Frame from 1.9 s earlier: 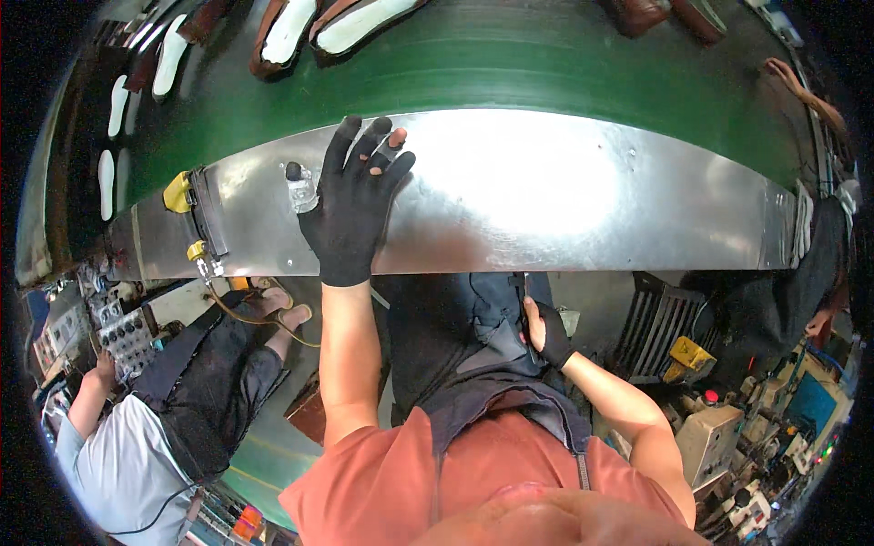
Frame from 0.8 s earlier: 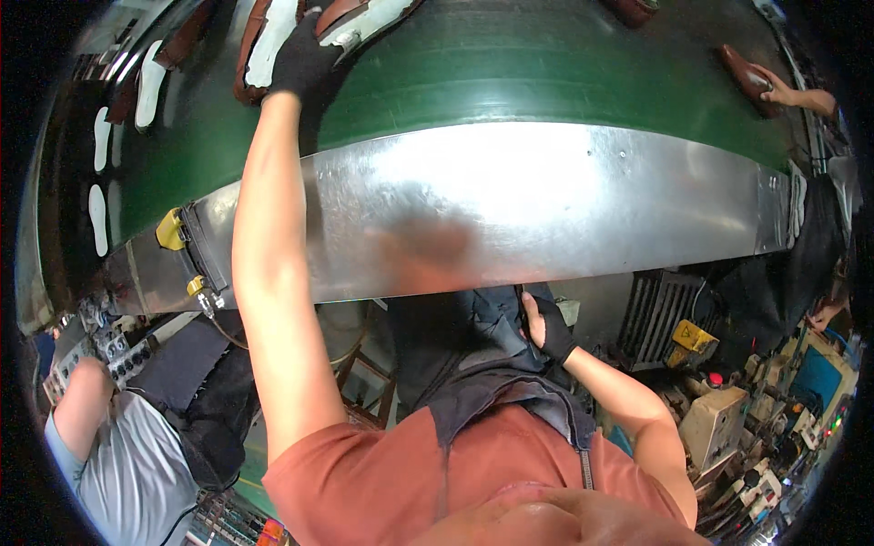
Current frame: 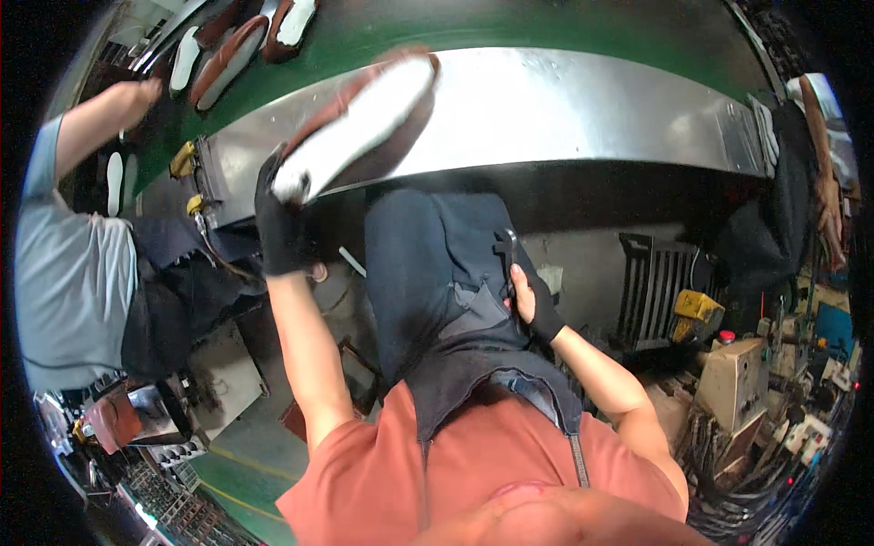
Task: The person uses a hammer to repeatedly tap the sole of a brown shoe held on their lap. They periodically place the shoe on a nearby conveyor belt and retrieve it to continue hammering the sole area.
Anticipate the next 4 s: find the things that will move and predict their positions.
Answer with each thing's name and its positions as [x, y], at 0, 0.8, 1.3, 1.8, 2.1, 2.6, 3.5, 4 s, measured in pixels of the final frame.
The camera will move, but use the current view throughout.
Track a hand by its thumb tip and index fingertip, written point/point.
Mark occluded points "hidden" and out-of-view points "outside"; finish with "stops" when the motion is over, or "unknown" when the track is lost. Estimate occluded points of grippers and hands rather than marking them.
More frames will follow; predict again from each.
metal lasting pliers with hammer head: [511, 262] [481, 254] [483, 276] [454, 302] hidden hidden [468, 262] [500, 220]
brown leather shoe with white insole: [358, 126] [453, 273] [454, 283] [443, 298] [438, 357] [493, 327] [454, 272] [458, 277]
left hand: [298, 161]/[292, 140] [402, 184]/[456, 191] [424, 203]/[464, 201] [438, 272]/[444, 235] [466, 405]/[412, 325] [452, 295]/[459, 274] [449, 278]/[446, 258] [471, 258]/[457, 236]
right hand: [516, 263]/[506, 284] [497, 257]/[477, 257] [499, 265]/[463, 290] [457, 328]/[455, 325] [491, 407]/[485, 387] [520, 361]/[518, 344] [485, 276]/[507, 270] [512, 250]/[510, 240]

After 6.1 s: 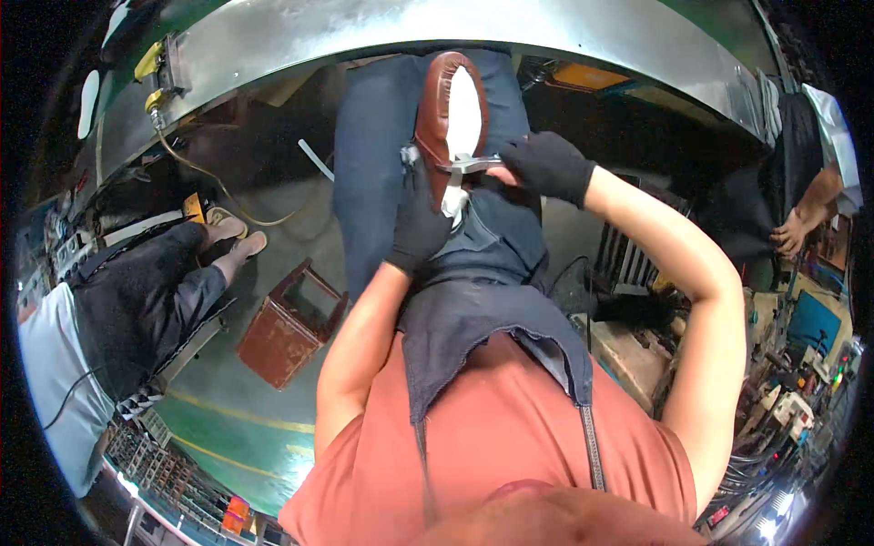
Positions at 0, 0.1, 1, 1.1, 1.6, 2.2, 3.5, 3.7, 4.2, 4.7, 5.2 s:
metal lasting pliers with hammer head: [474, 165] [475, 165] [484, 142] [492, 145] [497, 135] [536, 185] [490, 127] [524, 145] [518, 204] [467, 146] [466, 135]
brown leather shoe with white insole: [452, 134] [451, 131] [464, 140] [468, 138] [464, 143] [450, 146] outside outside hidden hidden hidden
brown leather shoe with white insole: hidden hidden hidden hidden hidden hidden outside [302, 98] [438, 184] [429, 156] [432, 147]
left hand: [459, 189]/[435, 156] [450, 174]/[436, 148] [438, 120]/[446, 109] [450, 122]/[447, 109] [473, 169]/[458, 118] [465, 166]/[436, 121] outside [249, 91]/[237, 62] [443, 144]/[451, 126] [391, 68]/[438, 80] [409, 62]/[450, 76]
right hand: [496, 179]/[518, 168] [498, 173]/[519, 165] [507, 164]/[525, 166] [513, 163]/[529, 166] [505, 158]/[535, 158] [547, 196]/[527, 222] [497, 132]/[483, 140] [530, 160]/[510, 187] [524, 230]/[506, 256] [489, 149]/[461, 160] [485, 139]/[458, 159]

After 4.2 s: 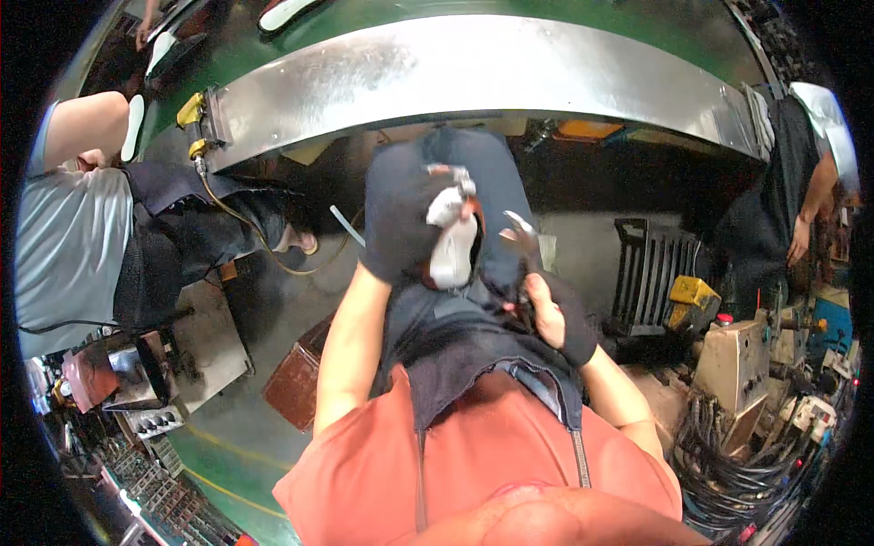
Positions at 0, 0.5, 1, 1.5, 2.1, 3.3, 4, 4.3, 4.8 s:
metal lasting pliers with hammer head: [524, 253] [478, 204] [476, 195] hidden hidden [493, 190] [462, 185] [497, 246] [493, 243]
brown leather shoe with white insole: [453, 239] [446, 215] [447, 208] [439, 248] [457, 277] [462, 232] [456, 221] [464, 225] [467, 199]
left hand: [456, 204]/[462, 188] [410, 140]/[450, 147] [424, 135]/[459, 145] [447, 266]/[436, 210] [479, 323]/[455, 247] [450, 256]/[441, 226] [459, 207]/[428, 176] [449, 274]/[446, 254] [472, 251]/[452, 239]
right hand: [530, 274]/[517, 299] [496, 206]/[473, 217] [490, 198]/[471, 216] [455, 311]/[454, 294] [492, 361]/[478, 332] [497, 203]/[516, 219] [497, 204]/[521, 206] [509, 250]/[518, 271] [500, 259]/[509, 265]

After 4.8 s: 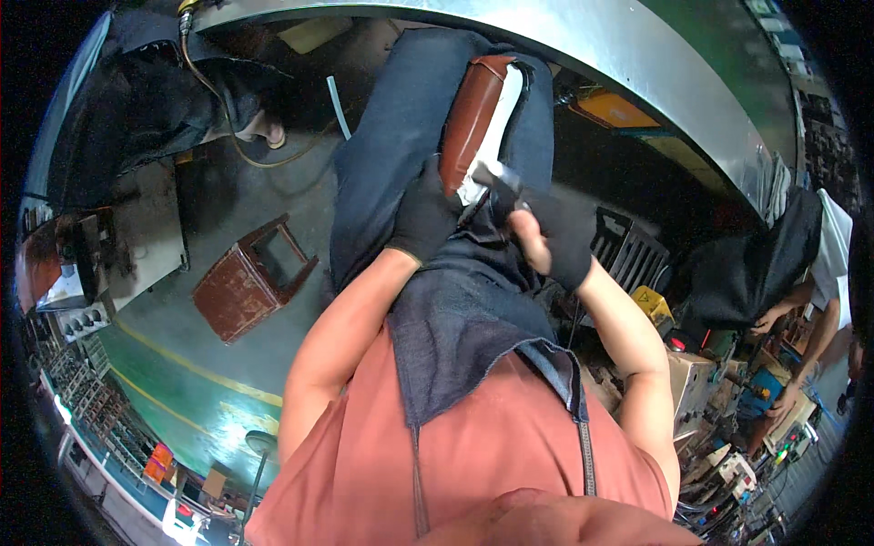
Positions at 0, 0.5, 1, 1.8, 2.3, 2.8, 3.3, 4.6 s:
metal lasting pliers with hammer head: [503, 187] [543, 206] [559, 204] [499, 178] [517, 167] [529, 169] [561, 148] [530, 145]
brown leather shoe with white insole: [481, 130] [497, 142] [467, 155] [500, 144] [495, 122] [482, 140] [496, 142] [487, 149]
left hand: [468, 188]/[447, 168] [466, 225]/[446, 182] [428, 211]/[414, 161] [478, 207]/[457, 158] [484, 155]/[453, 109] [466, 106]/[479, 98] [515, 124]/[501, 96] [512, 183]/[500, 119]
right hand: [507, 208]/[510, 217] [538, 224]/[514, 251] [563, 219]/[528, 238] [527, 202]/[547, 205] [544, 185]/[563, 196] [544, 191]/[543, 200] [574, 173]/[585, 187] [545, 175]/[537, 195]

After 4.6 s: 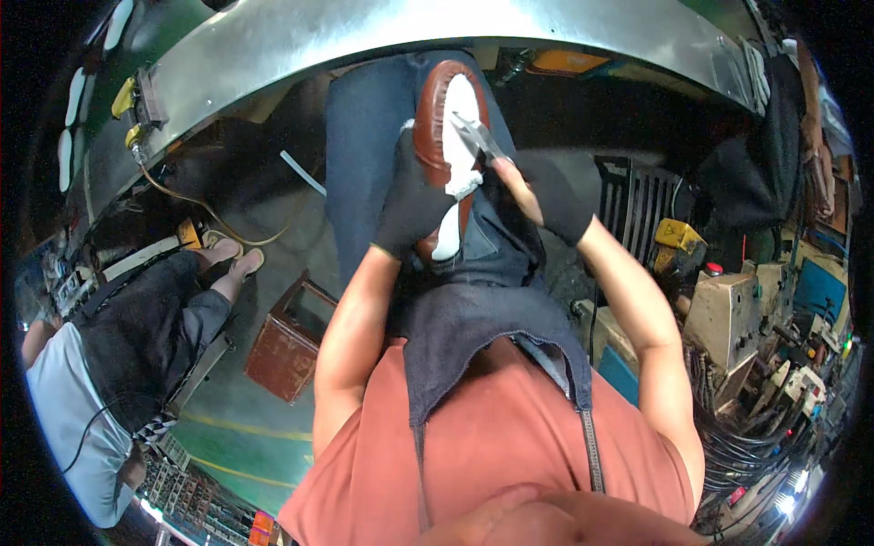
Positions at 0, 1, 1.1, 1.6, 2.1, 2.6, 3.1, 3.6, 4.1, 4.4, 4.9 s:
metal lasting pliers with hammer head: [482, 142] [460, 135] [463, 135] [481, 143] [466, 197] [439, 165] [426, 197] [427, 162] [429, 121] [430, 95] [449, 128]
brown leather shoe with white insole: [449, 157] outside outside outside hidden hidden hidden hidden hidden hidden hidden
brown leather shoe with white insole: hidden outside outside [269, 11] [403, 184] [429, 161] [423, 177] [418, 264] [455, 253] [409, 151] [427, 165]
left hand: [479, 186]/[444, 129] outside outside [206, 67]/[189, 46] [377, 105]/[396, 103] [387, 74]/[443, 101] [400, 137]/[434, 141] [453, 287]/[403, 243] [427, 232]/[400, 184] [384, 133]/[383, 120] [424, 184]/[401, 148]
right hand: [505, 166]/[509, 186] [468, 115]/[457, 165] [469, 120]/[457, 166] [490, 134]/[470, 153] [484, 215]/[465, 240] [447, 190]/[441, 208] [435, 232]/[433, 241] [483, 328]/[465, 299] [504, 303]/[490, 279] [450, 97]/[457, 148] [462, 140]/[487, 146]

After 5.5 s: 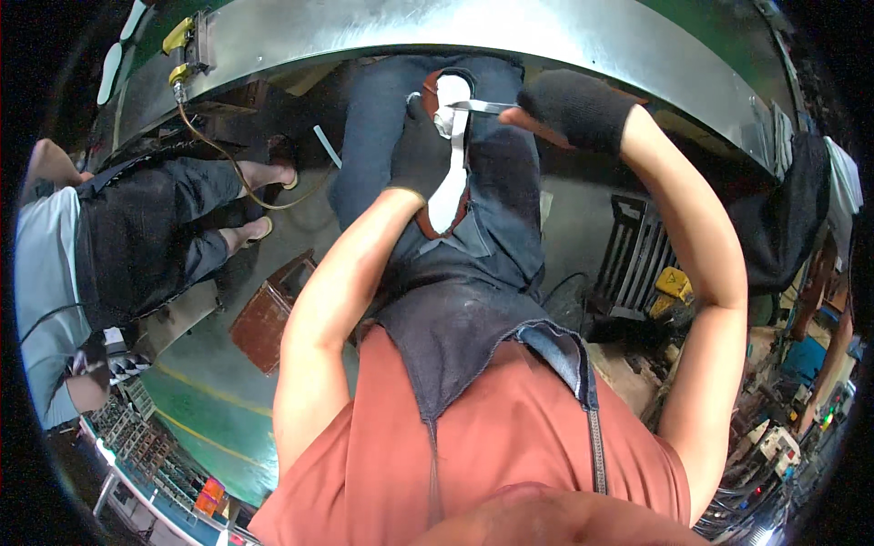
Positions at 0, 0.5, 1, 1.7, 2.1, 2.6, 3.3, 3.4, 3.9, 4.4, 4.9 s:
metal lasting pliers with hammer head: [483, 108] [489, 200] [475, 183] [551, 172] [512, 174] [499, 181] [501, 157] [495, 157] [518, 153] [459, 233] [484, 135]
brown leather shoe with white insole: [447, 154] [457, 165] [457, 150] [421, 158] [484, 149] [475, 134] [482, 147] [483, 149] [481, 141] [471, 149] [471, 144]
left hand: [447, 120]/[419, 99] [435, 209]/[433, 192] [450, 203]/[443, 184] [401, 152]/[374, 110] [465, 194]/[440, 152] [468, 164]/[429, 132] [493, 183]/[467, 122] [502, 190]/[471, 123] [471, 136]/[456, 115] [430, 148]/[438, 120] [470, 134]/[458, 111]
right hand: [498, 126]/[534, 124] [503, 209]/[516, 228] [488, 192]/[500, 210] [557, 195]/[538, 222] [529, 197]/[537, 204] [516, 185]/[535, 206] [518, 176]/[539, 183] [514, 178]/[538, 182] [535, 171]/[554, 181] [485, 232]/[509, 217] [510, 167]/[518, 158]

